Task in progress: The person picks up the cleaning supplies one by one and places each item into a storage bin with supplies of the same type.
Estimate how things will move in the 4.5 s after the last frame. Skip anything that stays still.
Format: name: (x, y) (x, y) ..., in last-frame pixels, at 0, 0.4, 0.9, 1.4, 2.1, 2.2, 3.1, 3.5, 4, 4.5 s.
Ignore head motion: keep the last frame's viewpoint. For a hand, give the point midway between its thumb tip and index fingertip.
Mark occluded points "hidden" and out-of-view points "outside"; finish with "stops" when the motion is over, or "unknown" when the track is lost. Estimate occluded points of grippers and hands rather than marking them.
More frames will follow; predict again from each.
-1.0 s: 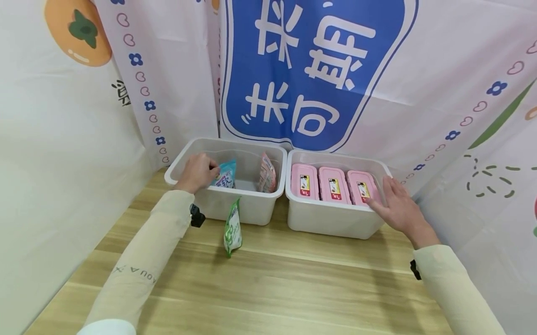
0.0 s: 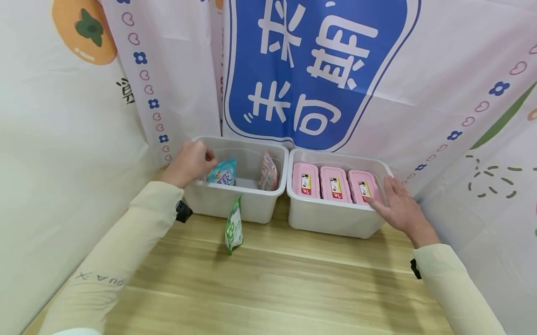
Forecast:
green and white detergent pouch: (234, 226) (234, 226) (234, 226) (234, 226) (235, 227) (234, 227) (229, 222) (228, 223) (228, 219) (232, 210)
left hand: (209, 162) (207, 167) (218, 187) (224, 208) (225, 219) (223, 220) (214, 210) (212, 208) (214, 200) (216, 189)

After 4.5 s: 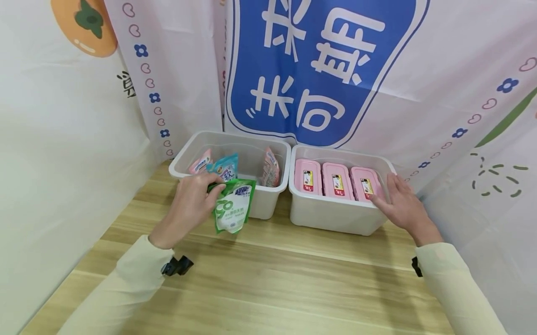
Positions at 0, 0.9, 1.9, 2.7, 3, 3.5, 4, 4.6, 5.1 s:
green and white detergent pouch: (234, 206) (242, 187) (252, 156) (255, 149) (255, 153) (255, 160) (255, 163) (254, 168) (254, 171)
left hand: (218, 185) (227, 165) (236, 128) (241, 121) (243, 126) (243, 136) (243, 143) (242, 152) (242, 156)

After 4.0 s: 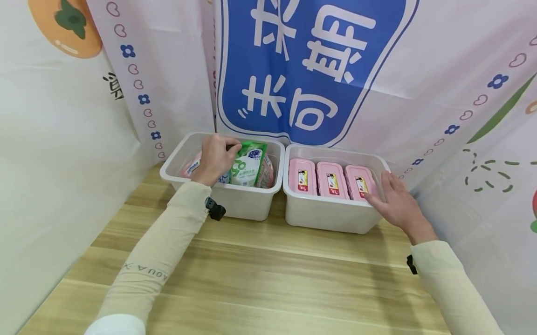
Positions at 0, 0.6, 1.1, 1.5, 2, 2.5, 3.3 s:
green and white detergent pouch: (248, 165) (247, 170) (247, 172) (247, 173) (248, 173) (249, 175) (245, 176)
left hand: (235, 144) (235, 153) (235, 157) (235, 159) (236, 160) (236, 163) (227, 169)

